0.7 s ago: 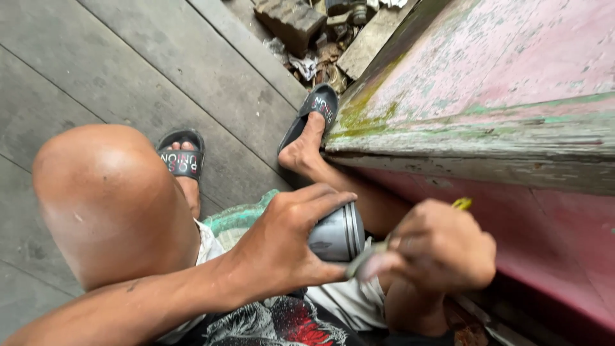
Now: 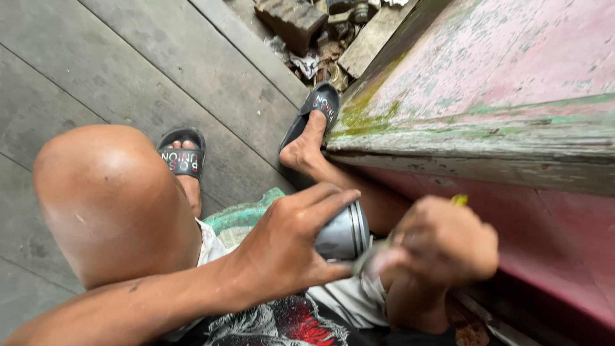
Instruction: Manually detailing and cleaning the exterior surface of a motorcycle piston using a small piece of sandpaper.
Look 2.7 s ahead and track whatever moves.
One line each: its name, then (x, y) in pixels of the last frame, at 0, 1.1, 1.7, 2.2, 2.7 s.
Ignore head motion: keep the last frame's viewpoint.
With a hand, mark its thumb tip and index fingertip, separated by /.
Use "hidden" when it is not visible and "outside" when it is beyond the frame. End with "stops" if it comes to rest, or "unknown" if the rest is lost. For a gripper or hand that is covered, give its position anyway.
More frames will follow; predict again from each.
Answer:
gray metal motorcycle piston: (341, 232) (348, 231) (341, 227) (347, 234) (349, 221)
yellow tool with sandpaper wrapped around its tip: (379, 250) (406, 199) (410, 185) (411, 204) (397, 217)
left hand: (349, 262)/(358, 193) (370, 270)/(369, 225) (364, 271)/(351, 208) (368, 276)/(362, 215) (357, 253)/(364, 186)
right hand: (366, 267)/(397, 248) (414, 194)/(391, 205) (429, 187)/(403, 174) (415, 210)/(401, 208) (384, 230)/(400, 214)

